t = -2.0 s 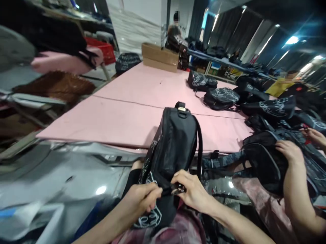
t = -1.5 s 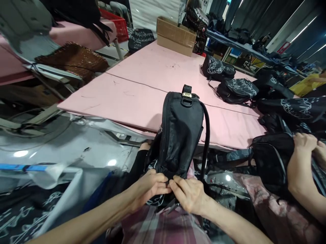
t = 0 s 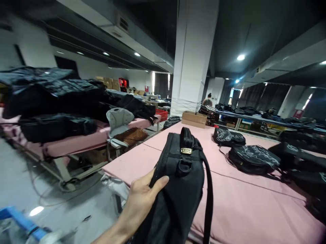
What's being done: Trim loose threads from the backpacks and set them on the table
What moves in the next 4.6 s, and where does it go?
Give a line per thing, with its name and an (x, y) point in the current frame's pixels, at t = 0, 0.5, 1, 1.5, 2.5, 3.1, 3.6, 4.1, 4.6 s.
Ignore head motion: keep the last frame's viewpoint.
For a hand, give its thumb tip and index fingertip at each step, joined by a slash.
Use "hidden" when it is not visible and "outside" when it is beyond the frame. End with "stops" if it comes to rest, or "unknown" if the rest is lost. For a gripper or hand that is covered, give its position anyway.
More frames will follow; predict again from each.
black backpack with white scribble print: (173, 193) (172, 169) (157, 156) (157, 160) (160, 175) (157, 180) (154, 179) (147, 179) (152, 179)
small thread snips: hidden (198, 195) (163, 163) (179, 169) (210, 168) (198, 159) (198, 155) (185, 159) (176, 136)
small red lighter: hidden (160, 165) (158, 167) (161, 167) (157, 193) hidden hidden hidden hidden
left hand: (168, 176)/(170, 168) (170, 165)/(165, 163) (164, 168)/(164, 166) (167, 168)/(166, 164) (162, 198)/(162, 195) (162, 152)/(166, 145) (172, 172)/(175, 162) (164, 172)/(171, 158) (166, 187)/(169, 170)

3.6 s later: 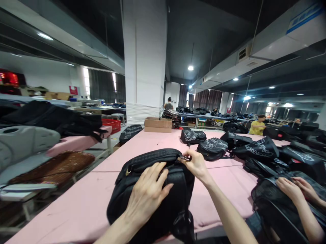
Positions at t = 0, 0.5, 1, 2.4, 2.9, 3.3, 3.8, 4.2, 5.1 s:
black backpack with white scribble print: (152, 197) (145, 201) (146, 200) (151, 194) (154, 194) (156, 187) (157, 187) (155, 195) (160, 242)
small thread snips: (185, 158) (179, 164) (160, 147) (174, 153) (182, 145) (187, 170) (188, 166) (192, 175) (188, 209)
left hand: (170, 181)/(170, 171) (160, 185)/(160, 170) (166, 198)/(163, 182) (157, 150)/(153, 160) (168, 167)/(158, 175) (171, 147)/(169, 155) (144, 175)/(139, 189) (150, 184)/(157, 190) (152, 213)/(157, 222)
right hand: (182, 157)/(181, 155) (167, 160)/(166, 165) (156, 155)/(159, 159) (167, 157)/(174, 163) (178, 147)/(179, 154) (178, 168)/(183, 173) (178, 168)/(187, 172) (183, 175)/(188, 181) (181, 208)/(186, 214)

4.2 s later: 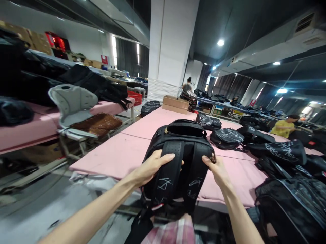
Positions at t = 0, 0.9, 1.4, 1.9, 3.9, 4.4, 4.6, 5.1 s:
black backpack with white scribble print: (177, 166) (172, 200) (174, 195) (178, 179) (177, 185) (176, 187) (171, 196) (175, 197)
small thread snips: (213, 159) (197, 184) (207, 179) (204, 160) (207, 157) (211, 166) (212, 174) (216, 202)
small red lighter: hidden hidden hidden hidden hidden (161, 156) (157, 165) hidden
left hand: (176, 155)/(179, 162) (167, 178)/(170, 185) (158, 169)/(155, 163) (164, 153)/(164, 150) (164, 149)/(163, 150) (164, 156)/(163, 151) (162, 164)/(160, 162) (162, 174)/(158, 177)
right hand: (204, 156)/(207, 163) (191, 181)/(194, 188) (200, 178)/(202, 171) (200, 159)/(200, 158) (203, 156)/(200, 159) (206, 164)/(204, 167) unknown

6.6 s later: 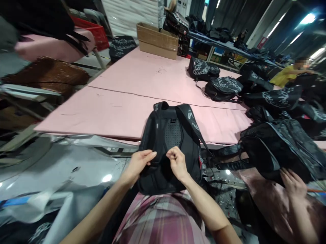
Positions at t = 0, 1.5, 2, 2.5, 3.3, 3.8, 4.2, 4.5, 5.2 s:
black backpack with white scribble print: (171, 148) (169, 148) (168, 149) (171, 156) (170, 150) (173, 152) (174, 153) (176, 153) (174, 151)
small thread snips: (173, 157) (229, 191) (232, 208) (225, 199) (215, 196) (216, 193) (212, 193) (211, 191) (217, 193)
right hand: (173, 152)/(172, 155) (223, 194)/(227, 197) (224, 206)/(227, 213) (215, 197)/(215, 204) (211, 194)/(214, 194) (211, 191)/(211, 185) (210, 191)/(208, 189) (209, 190)/(207, 188) (215, 190)/(214, 189)

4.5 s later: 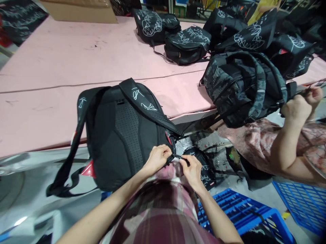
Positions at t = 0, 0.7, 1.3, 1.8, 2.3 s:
small thread snips: (184, 160) (193, 159) (186, 158) stops
left hand: (169, 152)/(169, 158) (174, 154)/(175, 153) (173, 151)/(172, 154) stops
right hand: (181, 159)/(181, 159) (190, 157)/(190, 156) (182, 156)/(182, 155) (181, 156)/(182, 155) (181, 156)/(180, 157)

